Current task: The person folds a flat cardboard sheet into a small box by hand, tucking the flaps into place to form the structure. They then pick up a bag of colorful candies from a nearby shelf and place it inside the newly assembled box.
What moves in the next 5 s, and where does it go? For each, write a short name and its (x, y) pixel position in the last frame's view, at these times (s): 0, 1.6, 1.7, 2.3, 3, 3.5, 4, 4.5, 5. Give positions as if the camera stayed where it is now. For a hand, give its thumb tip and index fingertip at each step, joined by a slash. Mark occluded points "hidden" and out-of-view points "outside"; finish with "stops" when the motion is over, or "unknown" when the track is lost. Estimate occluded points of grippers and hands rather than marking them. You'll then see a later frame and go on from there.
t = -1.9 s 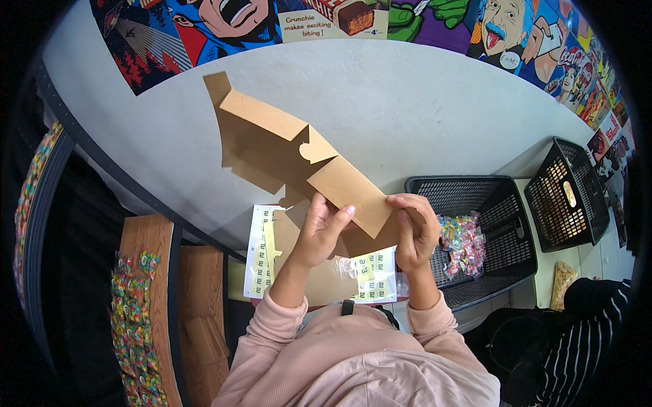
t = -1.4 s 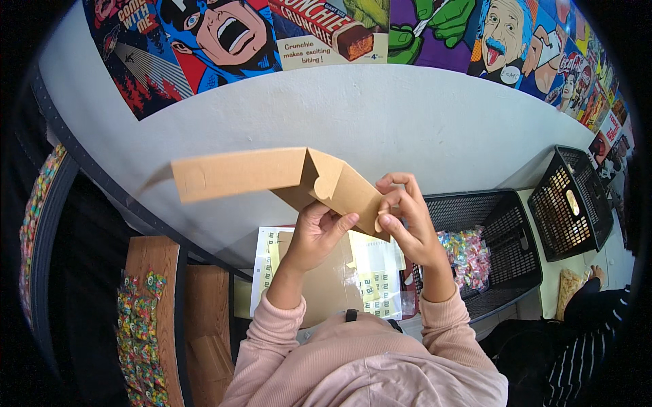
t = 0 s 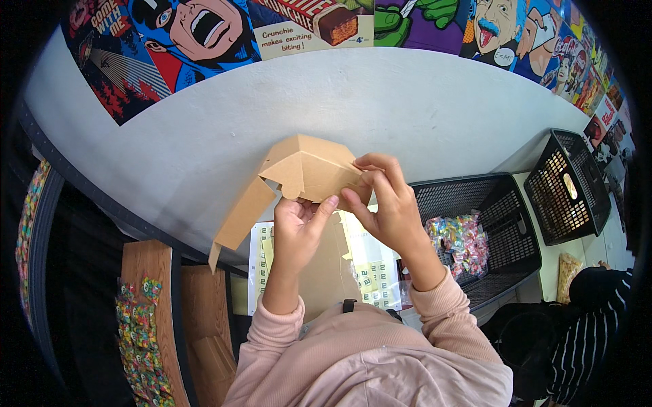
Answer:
brown cardboard box: (304, 177) (298, 175) (298, 177) (297, 177) (321, 208) (325, 230) (332, 259) (340, 284) (340, 284)
left hand: (335, 199)/(330, 183) (331, 201)/(326, 191) (330, 200)/(325, 190) (321, 197)/(320, 180) (319, 246)/(325, 218) (323, 246)/(331, 226) (333, 247)/(343, 244) (346, 286)/(355, 286) (345, 283)/(353, 285)
right hand: (347, 191)/(366, 179) (354, 194)/(356, 184) (353, 194)/(356, 182) (332, 224)/(330, 193) (345, 205)/(335, 191) (343, 227)/(341, 204) (350, 244)/(350, 234) (363, 292)/(361, 285) (366, 290)/(362, 283)

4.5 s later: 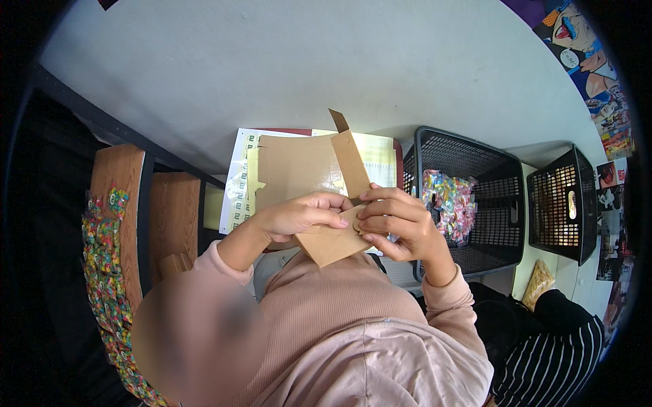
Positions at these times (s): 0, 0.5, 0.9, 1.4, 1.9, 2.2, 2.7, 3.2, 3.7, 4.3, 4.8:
brown cardboard box: (340, 219) (341, 218) (338, 216) (336, 226) (332, 223) (331, 223) (332, 220) (326, 193) (335, 191) (334, 190) (343, 147)
left hand: (347, 222)/(356, 224) (346, 219)/(353, 222) (344, 214)/(352, 218) (345, 215)/(348, 222) (341, 211)/(346, 218) (342, 212)/(345, 217) (342, 211)/(335, 219) (342, 225)/(324, 225) (343, 206)/(338, 204) (341, 227)/(341, 224) (318, 201)/(322, 197)
right hand: (367, 235)/(367, 226) (371, 233)/(369, 225) (369, 233)/(363, 221) (369, 236)/(360, 226) (368, 235)/(358, 223) (365, 235)/(356, 223) (365, 232)/(360, 220) (353, 235)/(347, 179) (353, 209)/(361, 174) (381, 180)/(370, 184) (418, 115)/(375, 115)

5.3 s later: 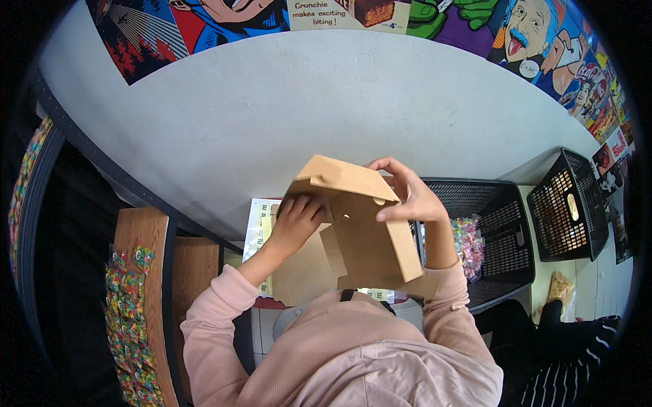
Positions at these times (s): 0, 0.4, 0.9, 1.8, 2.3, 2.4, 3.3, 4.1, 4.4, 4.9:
brown cardboard box: (357, 219) (348, 208) (323, 183) (322, 200) (322, 188) (323, 187) (325, 184) (321, 183) (330, 199) (345, 215)
left hand: (314, 220)/(319, 211) (341, 223)/(317, 182) (317, 195)/(315, 176) (336, 210)/(329, 184) (331, 206)/(328, 186) (331, 205)/(327, 186) (335, 201)/(330, 182) (335, 207)/(332, 187) (335, 211)/(333, 184) (347, 224)/(345, 197)
right hand: (379, 208)/(370, 172) (383, 193)/(371, 166) (370, 203)/(355, 180) (354, 207)/(365, 196) (354, 198)/(372, 190) (353, 199)/(371, 191) (361, 193)/(366, 189) (357, 200)/(354, 190) (372, 198)/(360, 170) (378, 209)/(361, 188)

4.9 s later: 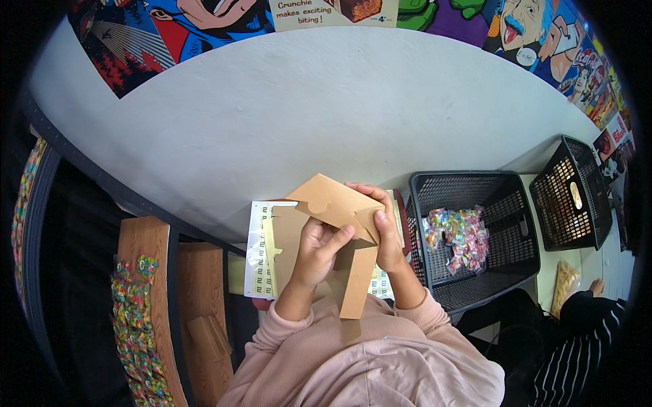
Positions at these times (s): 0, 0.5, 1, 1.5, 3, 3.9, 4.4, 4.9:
brown cardboard box: (344, 218) (344, 216) (338, 212) (353, 269) (358, 292) stops
left hand: (347, 227)/(343, 199) (347, 227)/(347, 202) (342, 217)/(346, 198) (355, 270)/(368, 251) (357, 269)/(365, 266) (354, 270)/(361, 268) stops
right hand: (377, 210)/(359, 189) (370, 212)/(360, 192) (359, 216)/(363, 187) (369, 233)/(345, 215) (373, 258)/(366, 256) (378, 265)/(368, 257) (376, 267)/(376, 259) (381, 266)/(368, 262)

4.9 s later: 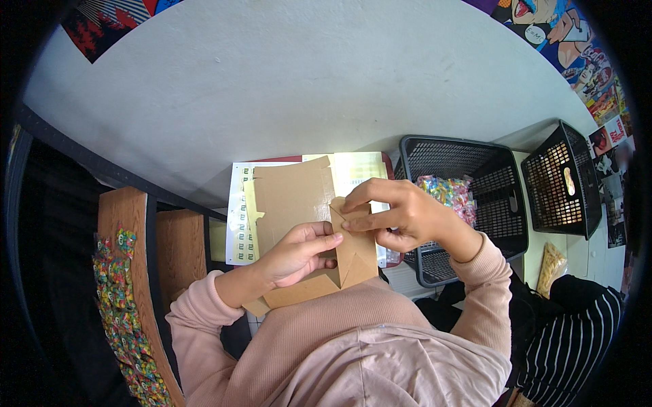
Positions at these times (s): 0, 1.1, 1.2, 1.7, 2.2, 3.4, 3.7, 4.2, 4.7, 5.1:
brown cardboard box: (344, 259) (349, 265) (348, 265) (349, 266) (348, 269) (298, 193) (305, 216) (327, 229) (331, 188) (314, 167)
left hand: (340, 234)/(348, 236) (347, 248)/(343, 248) (347, 247)/(342, 248) (346, 249)/(341, 249) (352, 255)/(345, 251) (284, 240)/(269, 216) (276, 259)/(271, 228) (276, 238)/(263, 220) (325, 216)/(332, 181) (320, 193)/(314, 161)
right hand: (374, 232)/(359, 227) (371, 228)/(337, 206) (369, 225)/(334, 207) (368, 231)/(332, 208) (364, 236)/(337, 217) (305, 267)/(307, 258) (377, 201)/(386, 175) (379, 208)/(378, 186) (360, 203)/(357, 194) (352, 184)/(349, 172)

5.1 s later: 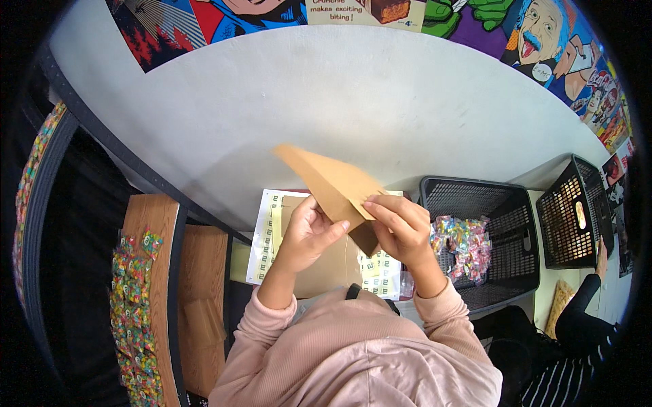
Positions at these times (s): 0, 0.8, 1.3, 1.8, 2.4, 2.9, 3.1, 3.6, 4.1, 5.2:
brown cardboard box: (341, 198) (318, 204) (331, 230) (330, 236) (356, 242) (350, 264) (348, 266) (347, 254) (345, 254) (364, 219)
left hand: (344, 221)/(341, 194) (330, 209)/(322, 206) (333, 213)/(328, 208) (338, 223)/(330, 220) (252, 174)/(264, 161) (282, 191)/(303, 182) (275, 190)/(290, 190) (292, 188)/(285, 195) (288, 190)/(284, 201) (305, 200)/(323, 212)
right hand: (372, 216)/(370, 205) (346, 210)/(344, 194) (345, 216)/(344, 206) (346, 218)/(345, 211) (409, 181)/(407, 180) (385, 195)/(383, 196) (381, 195)/(380, 197) (393, 190)/(392, 190) (390, 189)/(389, 191) (383, 212)/(382, 196)

